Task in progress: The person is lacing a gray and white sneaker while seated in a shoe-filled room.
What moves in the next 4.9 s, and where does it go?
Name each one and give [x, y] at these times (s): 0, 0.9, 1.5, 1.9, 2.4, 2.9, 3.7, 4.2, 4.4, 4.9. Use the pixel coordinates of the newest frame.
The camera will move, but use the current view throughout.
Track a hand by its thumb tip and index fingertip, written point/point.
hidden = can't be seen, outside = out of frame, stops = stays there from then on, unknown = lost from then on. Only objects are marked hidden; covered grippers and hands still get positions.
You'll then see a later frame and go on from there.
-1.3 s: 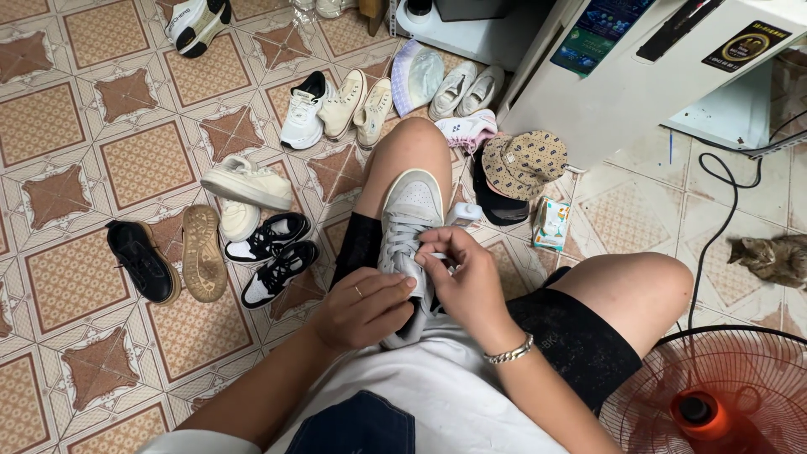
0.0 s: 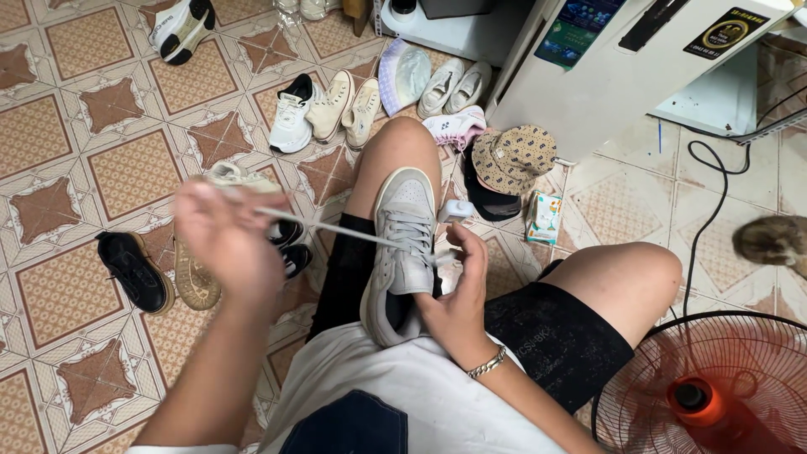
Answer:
gray and white sneaker: [402, 252] [402, 253] [404, 247] [398, 251] [387, 242] [387, 242] [387, 244] [395, 244] [396, 250] [402, 252]
gray shoelace: [353, 233] [352, 252] [404, 232] [397, 239] [409, 289] [399, 228] [389, 233] [401, 256] [414, 286] [435, 312]
left hand: [217, 187]/[231, 190] [213, 202]/[212, 192] [398, 257]/[397, 258] [376, 247]/[379, 256] [391, 283]/[382, 316] [361, 262]/[370, 260] [373, 261]/[374, 254] [383, 278]/[360, 277] [376, 275]/[343, 280] [386, 277]/[373, 267]
right hand: [418, 275]/[457, 227] [411, 281]/[437, 237] [409, 288]/[429, 242] [410, 291]/[426, 242] [441, 296]/[417, 283] [472, 221]/[463, 214] [392, 274]/[389, 258] [406, 281]/[406, 271] [453, 313]/[455, 306] [596, 427]/[587, 435]

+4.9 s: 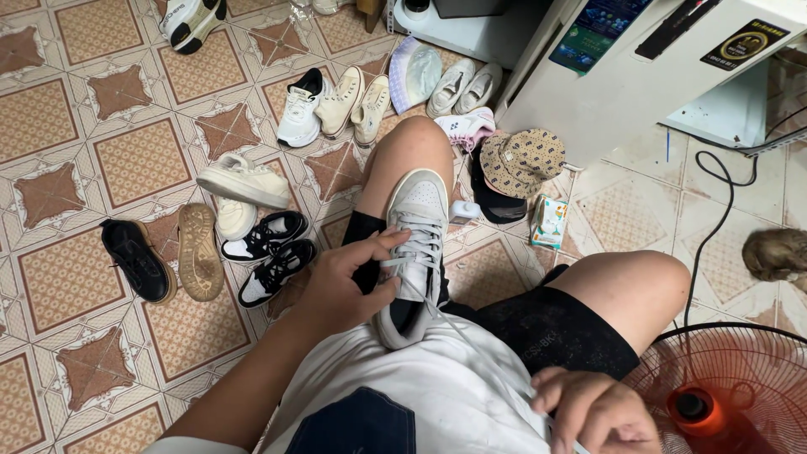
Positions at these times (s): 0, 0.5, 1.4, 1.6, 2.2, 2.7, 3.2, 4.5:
gray shoelace: [441, 315] [489, 298] [457, 305] [466, 295] [422, 241] [423, 242] [425, 244] [434, 251]
left hand: [395, 279]/[381, 268] [400, 281]/[407, 256] [397, 294]/[381, 276] [399, 291]/[388, 278] [398, 281]/[396, 269] [396, 279]/[395, 270] [399, 278]/[398, 265] [430, 318]/[426, 236]
right hand: [602, 438]/[592, 445] [727, 393]/[707, 405] [498, 347]/[497, 362] [663, 365]/[618, 392] [426, 283]/[426, 276] [418, 276]/[419, 270] [420, 278]/[431, 284] [420, 314]/[452, 258]

